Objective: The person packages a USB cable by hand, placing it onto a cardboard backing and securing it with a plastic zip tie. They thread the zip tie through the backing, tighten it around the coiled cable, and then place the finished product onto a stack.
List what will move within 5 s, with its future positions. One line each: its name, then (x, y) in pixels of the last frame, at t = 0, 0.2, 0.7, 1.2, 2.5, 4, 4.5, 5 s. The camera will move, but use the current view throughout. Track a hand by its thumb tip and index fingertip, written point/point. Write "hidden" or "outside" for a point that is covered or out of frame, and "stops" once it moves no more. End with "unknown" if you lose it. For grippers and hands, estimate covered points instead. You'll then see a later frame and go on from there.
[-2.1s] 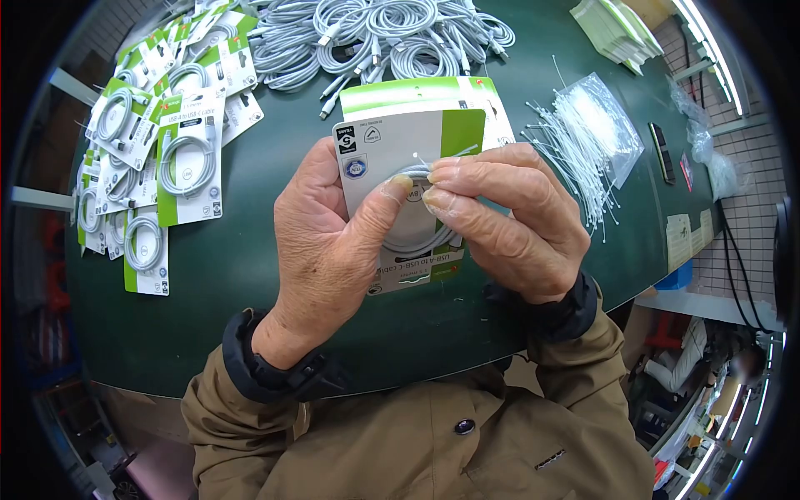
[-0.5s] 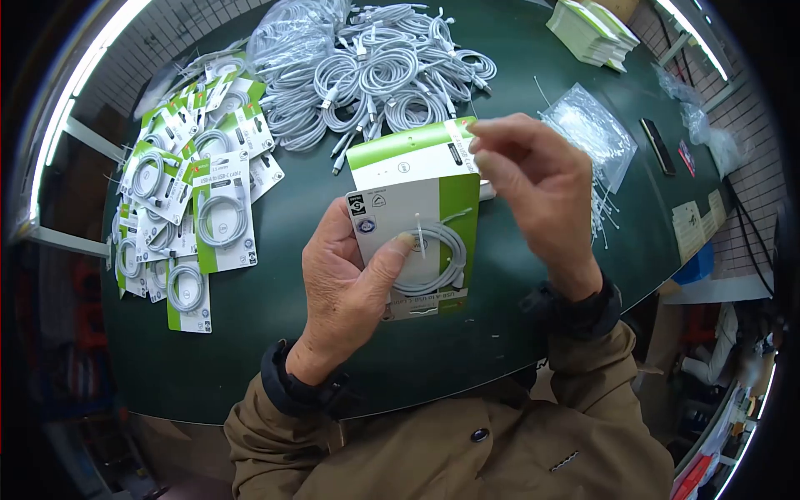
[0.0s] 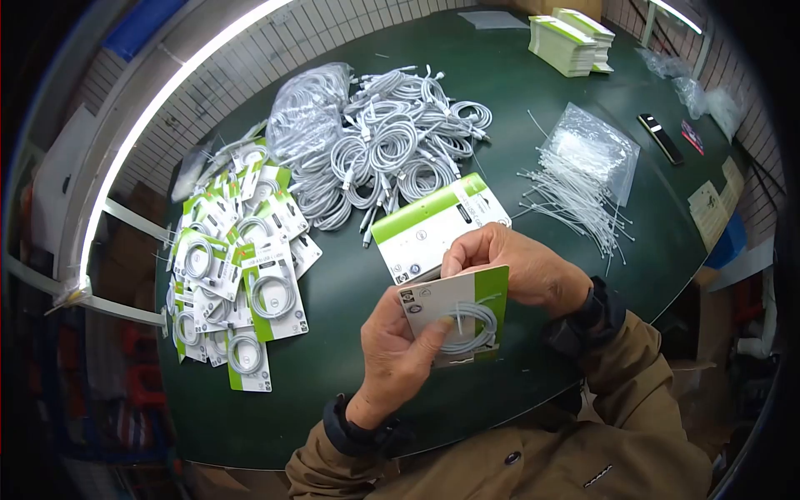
green and white backing card: (455, 316) (456, 318) (444, 323) (413, 311) (414, 309) hidden hidden hidden
coiled white USB cable: (462, 327) (462, 330) (455, 337) (421, 319) (414, 306) hidden hidden hidden
white plastic zip tie: (459, 321) (458, 321) (443, 311) hidden hidden hidden hidden hidden
coiled white USB cable: hidden hidden hidden hidden hidden (377, 145) (316, 143) (412, 237)
left hand: (447, 322)/(434, 293) (447, 323)/(435, 287) (442, 317)/(425, 296) (392, 281)/(383, 280) (408, 326)/(408, 304) (401, 186)/(399, 153) (304, 131)/(319, 136) (347, 226)/(393, 237)
right hand: (453, 283)/(451, 286) (450, 287)/(454, 287) (435, 270)/(456, 258) (448, 249)/(445, 238) (438, 284)/(418, 273) (450, 275)/(448, 270) (448, 280)/(449, 276) (445, 271)/(424, 260)

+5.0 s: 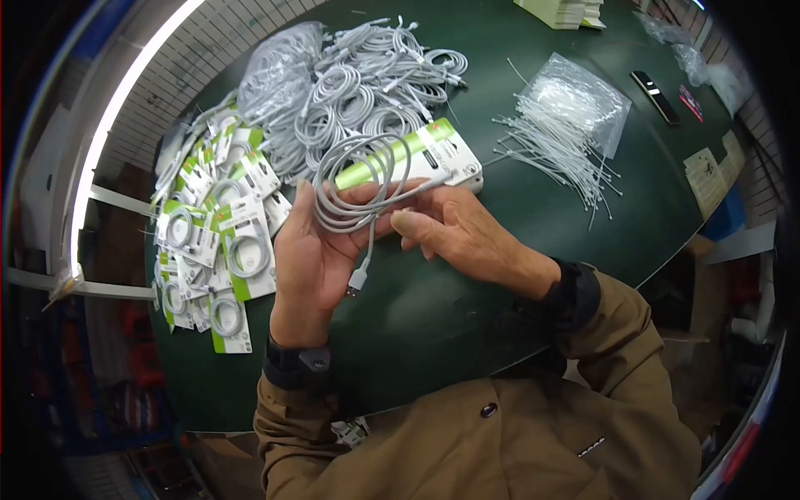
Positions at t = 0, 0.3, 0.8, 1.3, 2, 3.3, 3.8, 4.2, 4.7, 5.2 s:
coiled white USB cable: (362, 182) (378, 224) (399, 186) (311, 217) (365, 236) (365, 262) (373, 286) (374, 283) (390, 203) (401, 208)
left hand: (298, 177)/(342, 183) (370, 213)/(384, 214) (363, 247)/(317, 211) (255, 232)/(310, 244) (314, 223)/(351, 221) (354, 245)/(347, 214) (363, 284)/(371, 270) (369, 267)/(371, 253) (430, 264)/(414, 198) (422, 244)/(431, 229)
right hand: (396, 216)/(379, 207) (392, 215)/(391, 214) (405, 215)/(396, 203) (381, 296)/(356, 271) (387, 214)/(379, 252) (383, 256)/(399, 277) (390, 286)/(405, 284) (392, 285)/(406, 283) (417, 204)/(416, 232) (438, 191)/(411, 176)

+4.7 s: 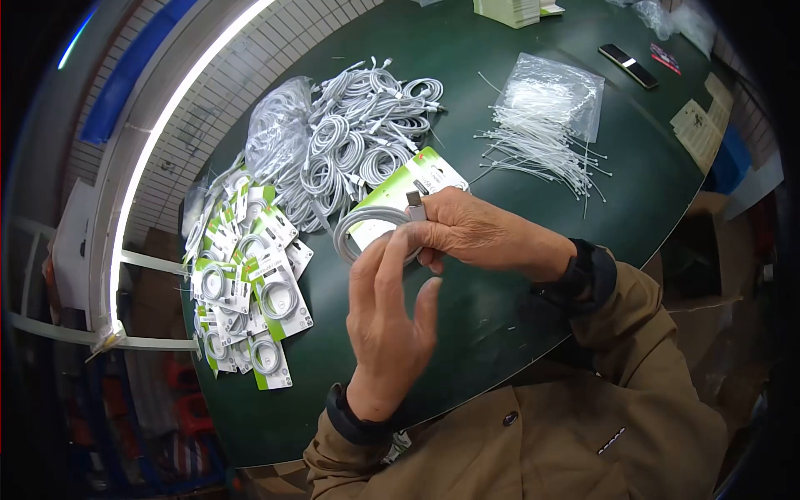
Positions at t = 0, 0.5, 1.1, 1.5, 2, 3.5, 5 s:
coiled white USB cable: (376, 235) (388, 237) (366, 244) (384, 254) (412, 244) (427, 145) (468, 105)
left hand: (423, 281)/(389, 227) (414, 265)/(416, 250) (395, 280)/(405, 272) (389, 278)/(406, 273) (419, 277)/(430, 259) (415, 241)/(386, 178) (492, 210)/(493, 199)
right hand: (398, 232)/(407, 256) (412, 217)/(395, 209) (410, 258)/(374, 237) (419, 262)/(393, 244) (441, 268)/(418, 238) (443, 179)/(443, 165) (458, 154)/(470, 142)

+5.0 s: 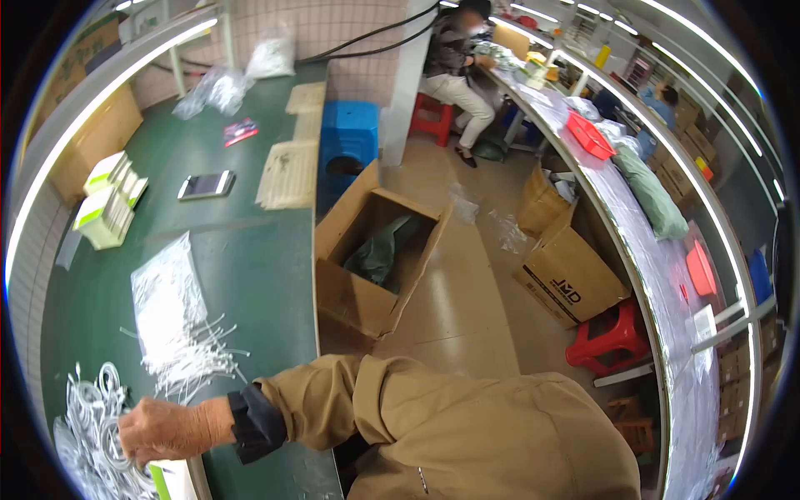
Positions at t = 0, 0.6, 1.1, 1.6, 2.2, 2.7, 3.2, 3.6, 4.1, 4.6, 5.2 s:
coiled white USB cable: (115, 431) outside outside outside outside outside outside outside outside outside outside
green and white backing card: (172, 482) (172, 482) outside outside outside outside outside outside outside outside outside
left hand: (186, 484)/(180, 476) outside outside outside outside outside outside outside outside outside outside
right hand: (144, 466)/(139, 453) outside outside outside outside outside outside outside outside outside (190, 383)/(191, 377)

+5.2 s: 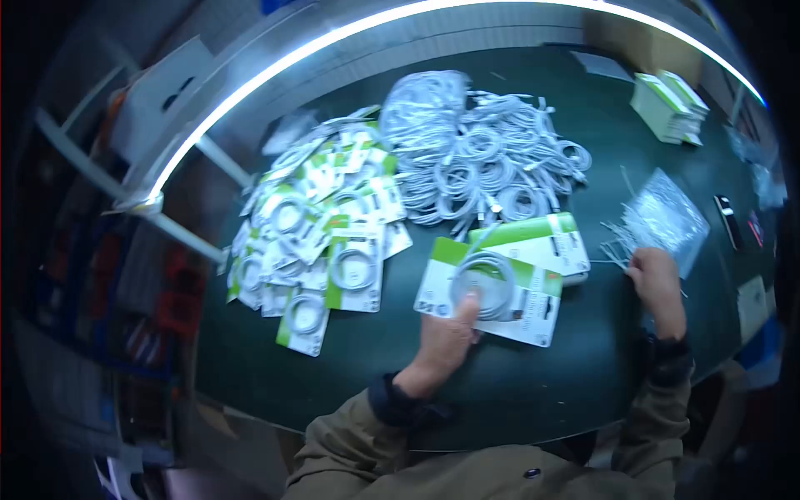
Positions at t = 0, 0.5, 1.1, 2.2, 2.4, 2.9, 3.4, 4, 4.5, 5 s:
coiled white USB cable: (484, 286) (489, 288) (489, 290) (524, 378) (544, 398) (553, 393) (560, 385) (569, 415) (575, 432) (576, 431)
green and white backing card: (489, 291) (490, 292) (488, 292) (506, 376) (532, 390) (531, 388) (529, 382) (529, 400) (530, 417) (531, 417)
white plastic zip tie: hidden hidden hidden (602, 259) (597, 265) (587, 270) (555, 270) (522, 284) (544, 338) (546, 354)
left hand: (475, 289)/(472, 279) (481, 293)/(479, 283) (480, 294)/(481, 285) (501, 386)/(528, 359) (519, 398)/(540, 371) (514, 392)/(535, 367) (509, 386)/(532, 363) (501, 400)/(526, 376) (491, 420)/(526, 398) (491, 420)/(524, 397)
right hand: (631, 269)/(637, 269) (649, 260)/(651, 259) (657, 248)/(658, 246) (608, 237)/(607, 234) (603, 242)/(599, 240) (591, 258)/(580, 246) (558, 279)/(554, 282) (534, 295)/(533, 291) (527, 357)/(534, 340) (523, 375)/(530, 363)

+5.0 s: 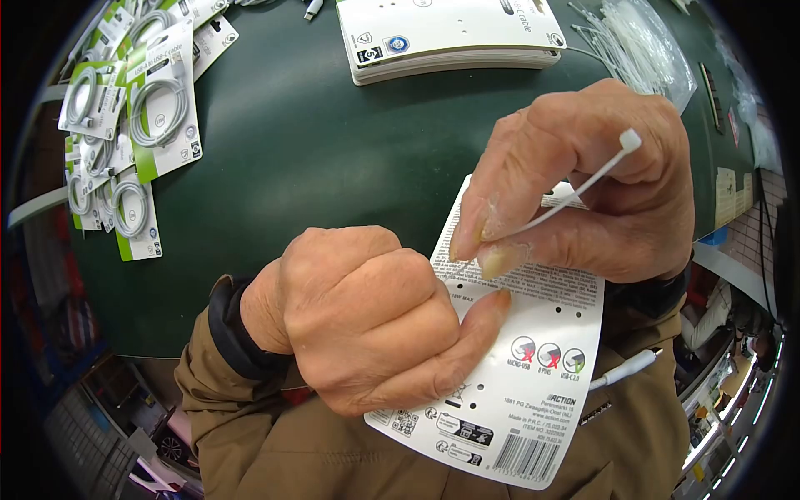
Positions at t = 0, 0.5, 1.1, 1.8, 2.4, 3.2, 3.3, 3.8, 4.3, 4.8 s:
coiled white USB cable: (596, 381) (603, 359) outside outside outside outside outside outside outside (493, 6)
green and white backing card: (505, 335) (501, 326) outside outside outside outside outside outside (484, 3) (483, 4)
white plastic zip tie: (550, 212) (493, 222) (377, 100) (438, 129) (459, 107) (467, 140) (472, 152) (482, 179) (541, 8) outside
left hand: (421, 329)/(489, 300) (441, 307)/(489, 274) outside outside outside outside outside outside (473, 13)/outside (469, 16)/outside
right hand: (489, 262)/(510, 235) (481, 251)/(475, 219) (501, 112)/(505, 80) (476, 168)/(477, 135) (470, 88)/(478, 68) (475, 129)/(501, 113) (476, 141)/(507, 122) (481, 174)/(519, 146) (516, 37)/(562, 20) (508, 68)/outside

